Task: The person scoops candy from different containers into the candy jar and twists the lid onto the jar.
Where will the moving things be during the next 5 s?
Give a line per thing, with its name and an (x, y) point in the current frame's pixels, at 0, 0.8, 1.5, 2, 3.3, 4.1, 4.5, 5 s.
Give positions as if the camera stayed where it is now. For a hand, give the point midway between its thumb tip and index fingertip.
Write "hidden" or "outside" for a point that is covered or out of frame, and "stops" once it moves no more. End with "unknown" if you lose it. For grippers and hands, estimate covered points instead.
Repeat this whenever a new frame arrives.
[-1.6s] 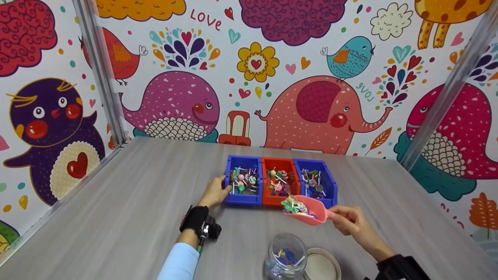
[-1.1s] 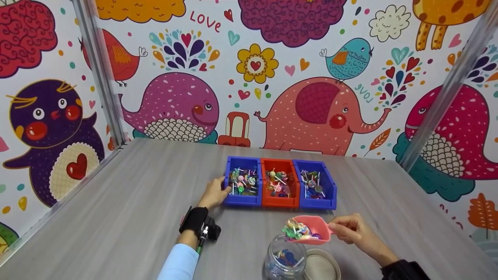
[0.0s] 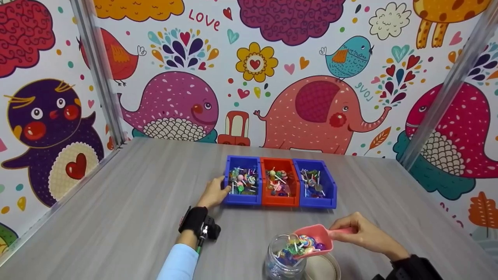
pink plastic scoop: (317, 239) (317, 238) (316, 236) (317, 236) (295, 211) (260, 180) (251, 183) (246, 186)
right hand: (327, 238) (328, 237) (327, 238) (327, 238) (310, 218) (272, 185) (261, 185) (255, 187)

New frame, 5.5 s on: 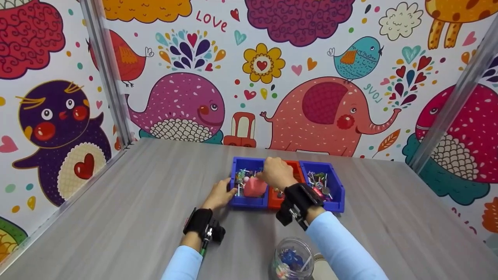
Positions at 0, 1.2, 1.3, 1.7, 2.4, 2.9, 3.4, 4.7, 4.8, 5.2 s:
right hand: (261, 178) (251, 184) (251, 186) (249, 193) (253, 198) (253, 199) (252, 198) (255, 193) stops

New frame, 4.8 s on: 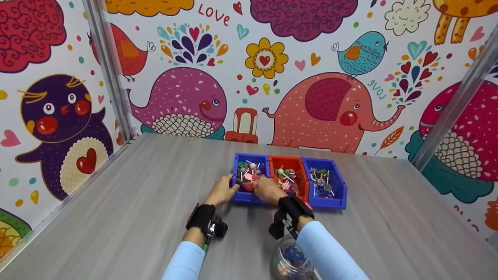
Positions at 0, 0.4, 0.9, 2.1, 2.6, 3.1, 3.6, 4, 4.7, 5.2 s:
pink plastic scoop: (249, 184) (249, 183) (250, 181) (252, 178) (253, 177) (257, 174) (261, 171) (264, 170) (272, 169) (280, 180)
right hand: (257, 190) (256, 190) (256, 186) (256, 186) (259, 185) (266, 183) (271, 180) (274, 179) (284, 179) (294, 191)

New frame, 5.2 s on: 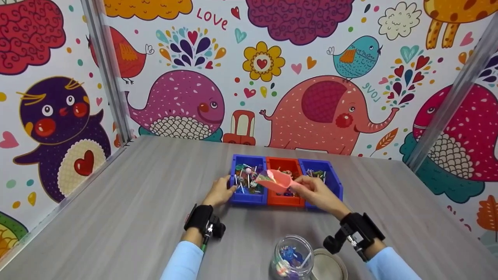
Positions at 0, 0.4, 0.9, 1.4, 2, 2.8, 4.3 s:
pink plastic scoop: (278, 181) (286, 187) (299, 195) (311, 207) (319, 233) (319, 239) (316, 230)
right hand: (291, 191) (299, 197) (316, 204) (327, 214) (336, 234) (333, 241) (334, 232)

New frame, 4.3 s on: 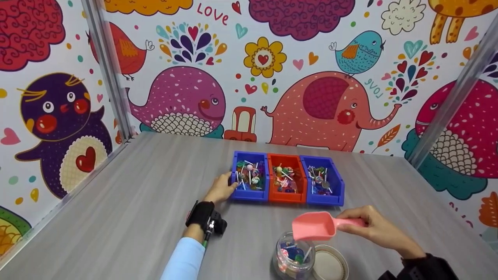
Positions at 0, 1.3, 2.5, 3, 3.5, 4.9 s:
pink plastic scoop: (317, 226) (298, 180) (294, 184) (291, 185) (285, 183) (285, 182)
right hand: (336, 229) (309, 182) (300, 177) (297, 178) (294, 184) (292, 189)

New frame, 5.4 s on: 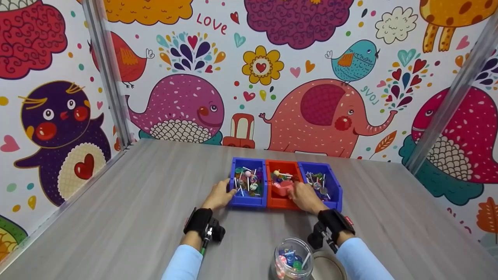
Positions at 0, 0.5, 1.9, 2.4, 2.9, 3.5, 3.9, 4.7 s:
pink plastic scoop: (284, 188) (284, 187) (286, 179) (290, 179) (296, 182) (304, 186) (308, 192) (316, 230)
right hand: (291, 195) (289, 195) (294, 190) (300, 189) (305, 193) (317, 197) (322, 203) (332, 232)

